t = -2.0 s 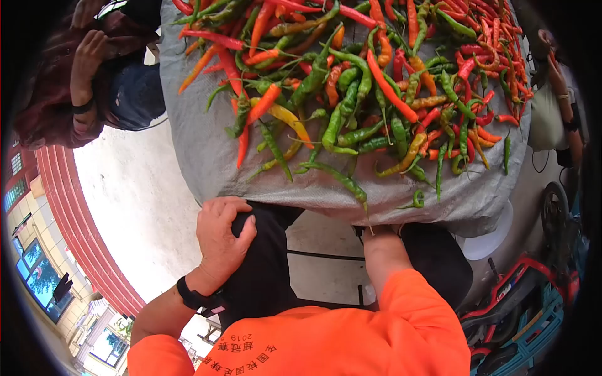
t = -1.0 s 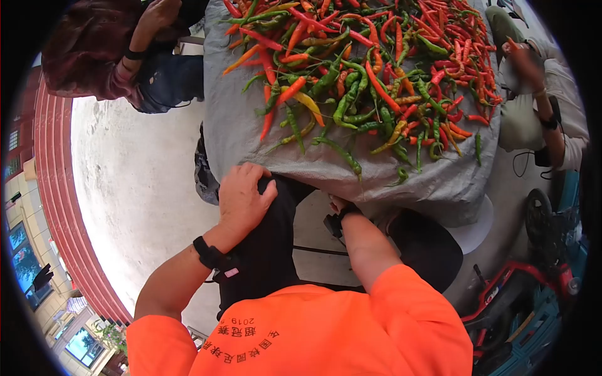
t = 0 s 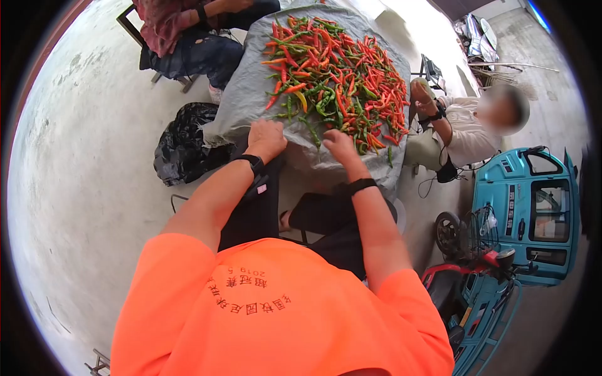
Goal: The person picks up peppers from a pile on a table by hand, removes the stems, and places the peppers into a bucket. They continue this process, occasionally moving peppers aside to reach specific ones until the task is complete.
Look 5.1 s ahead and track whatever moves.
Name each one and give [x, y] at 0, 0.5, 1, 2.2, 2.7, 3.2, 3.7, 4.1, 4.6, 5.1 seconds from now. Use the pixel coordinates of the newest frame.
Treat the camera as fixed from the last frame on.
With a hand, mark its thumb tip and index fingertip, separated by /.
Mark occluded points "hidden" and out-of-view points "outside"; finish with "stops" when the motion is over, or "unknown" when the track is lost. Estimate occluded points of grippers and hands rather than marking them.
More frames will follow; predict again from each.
long green pepper: [311, 131] [311, 125] [305, 152] hidden hidden hidden hidden hidden hidden hidden
curved green pepper: [320, 106] [320, 106] [320, 106] [320, 106] [320, 106] [316, 110] [312, 115] [308, 119] [320, 141] hidden
left hand: [282, 136]/[277, 132] [285, 139]/[291, 121] [301, 161]/[309, 152] [301, 164]/[304, 155] [309, 143]/[307, 127] [301, 132]/[305, 122] [302, 142]/[307, 134] [298, 134]/[301, 123] [304, 154]/[312, 141] [305, 121]/[308, 110]
right hand: [327, 140]/[328, 132] [323, 143]/[322, 141] [308, 161]/[312, 156] [379, 138]/[378, 133] [353, 149]/[350, 147] [338, 147]/[335, 145] [330, 151]/[327, 149] [327, 147]/[329, 144] [326, 151]/[324, 154] [365, 134]/[362, 131]

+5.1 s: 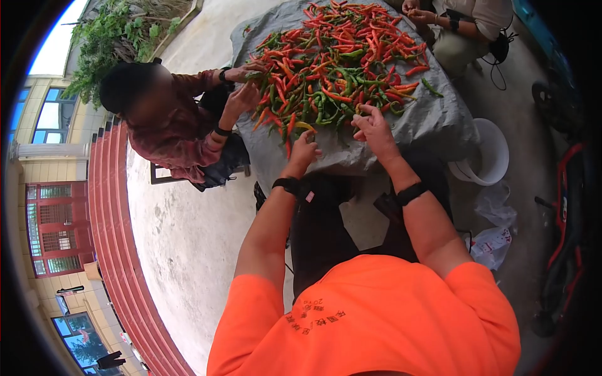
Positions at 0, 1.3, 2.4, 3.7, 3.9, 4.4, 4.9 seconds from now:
yellow pepper: [305, 126] [344, 161] [320, 77] stops
slender red pepper: [289, 149] [289, 149] [289, 143] [328, 188] [330, 209] [334, 216] [347, 223]
orange-red pepper: [292, 123] [292, 123] [280, 133] [321, 181] [321, 202] [328, 225] [339, 223]
left hand: [316, 145]/[313, 133] [334, 193]/[339, 187] [287, 140]/[278, 144] [329, 181]/[336, 179] [326, 208]/[335, 200] [339, 232]/[344, 225] [346, 227]/[352, 219]
right hand: [358, 118]/[357, 114] [343, 147]/[346, 151] [351, 124]/[347, 126] [325, 171]/[324, 174] [327, 195]/[328, 194] [339, 220]/[340, 218] [356, 201]/[355, 203]

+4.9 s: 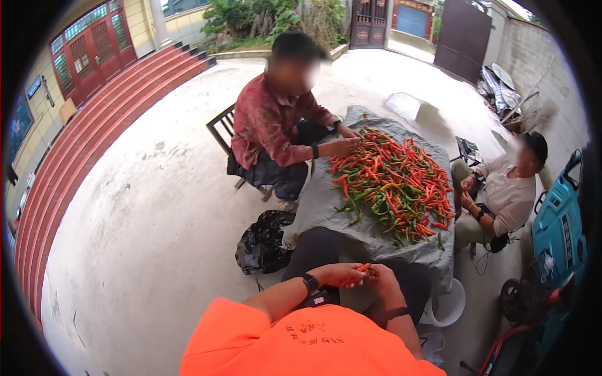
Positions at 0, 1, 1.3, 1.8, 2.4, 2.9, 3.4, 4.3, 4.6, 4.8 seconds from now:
slender red pepper: [356, 276] [379, 244] hidden hidden hidden hidden hidden hidden hidden hidden
orange-red pepper: [363, 268] [358, 255] [356, 255] [366, 259] [410, 206] hidden hidden hidden hidden hidden
left hand: [365, 274]/[368, 273] [360, 260]/[363, 258] [358, 261]/[362, 259] [362, 259]/[364, 261] [358, 261]/[360, 263] [368, 254]/[370, 254] [385, 221]/[388, 204] [363, 214]/[366, 210] [361, 209]/[367, 208] [358, 206]/[364, 203]
right hand: [373, 266]/[370, 267] [397, 226]/[394, 226] [386, 228]/[387, 227] [374, 252]/[371, 255] [424, 202]/[423, 201] [407, 266]/[411, 264] [412, 255]/[414, 258] stops

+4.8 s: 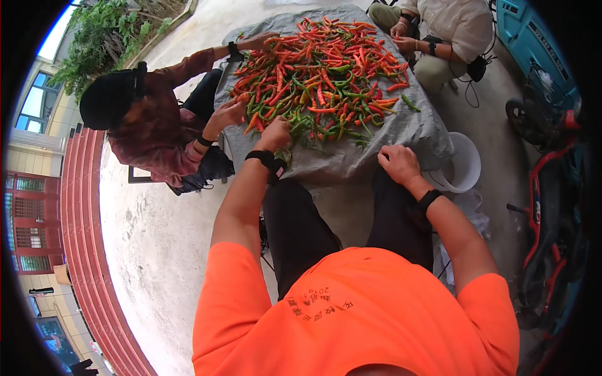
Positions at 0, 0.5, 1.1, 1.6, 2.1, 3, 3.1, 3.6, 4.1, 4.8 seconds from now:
bunch of green peppers: [292, 127] [282, 122] [275, 109] [333, 177] [316, 209] [335, 223] [335, 222] [318, 196] [324, 202] [323, 204]
left hand: [287, 139]/[292, 130] [279, 122]/[276, 113] [267, 115]/[268, 104] [314, 182]/[323, 170] [308, 203]/[315, 198] [337, 213]/[338, 210] [336, 211]/[338, 208] [313, 193]/[314, 189] [320, 196]/[319, 189] [317, 196]/[321, 189]
right hand: [382, 156]/[385, 157] [382, 154]/[385, 155] [382, 156]/[385, 155] [346, 162]/[340, 168] [337, 181]/[334, 180] [325, 203]/[326, 203] [325, 204]/[327, 204] [326, 165]/[326, 154] [332, 203]/[331, 195] [342, 183]/[337, 189]

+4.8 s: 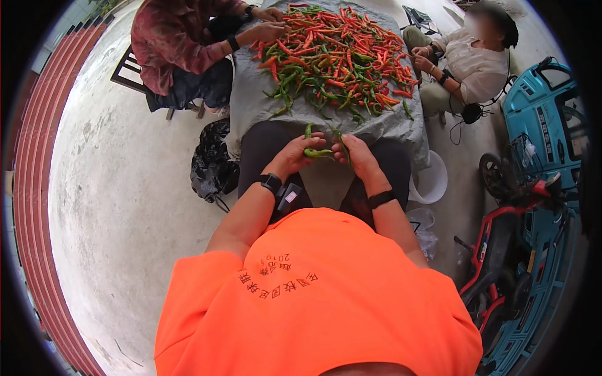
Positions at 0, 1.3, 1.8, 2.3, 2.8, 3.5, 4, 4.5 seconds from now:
bunch of green peppers: [318, 149] [315, 150] [309, 145] [313, 147] [317, 152] [311, 154] [310, 151] [298, 153]
left hand: [318, 138]/[321, 136] [315, 138]/[316, 139] [309, 134]/[310, 136] [318, 138]/[318, 140] [323, 146]/[324, 147] [314, 135]/[319, 140] [312, 128]/[320, 142] [304, 123]/[317, 126]
right hand: [344, 135]/[336, 140] [361, 102]/[361, 97] [321, 155]/[321, 146] [322, 157]/[325, 150] [331, 140]/[330, 141] [361, 98]/[361, 92] [336, 143]/[329, 133] [334, 139]/[333, 140]

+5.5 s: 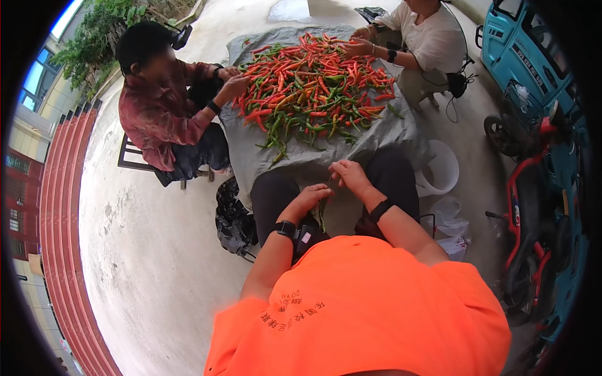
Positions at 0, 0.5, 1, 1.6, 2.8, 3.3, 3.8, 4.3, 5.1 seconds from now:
bunch of green peppers: [320, 209] [315, 197] [312, 196] [319, 195] [316, 184] hidden hidden hidden hidden
olive-green pepper: [279, 157] [279, 157] [279, 157] [279, 157] [279, 157] [279, 157] [279, 157] [290, 147] [322, 151]
left hand: [329, 190]/[333, 192] [319, 175]/[324, 182] [309, 173]/[316, 180] [318, 179]/[321, 184] [312, 178]/[310, 175] [315, 178]/[313, 175] [292, 162]/[288, 151] [295, 158]/[294, 151] [320, 170]/[327, 162]
right hand: [333, 165]/[330, 171] [337, 149]/[335, 150] [316, 184]/[314, 182] [325, 175]/[326, 177] [325, 185]/[328, 193] [360, 149]/[362, 144] [364, 146]/[369, 146] [366, 143]/[370, 145] [356, 138]/[353, 138]

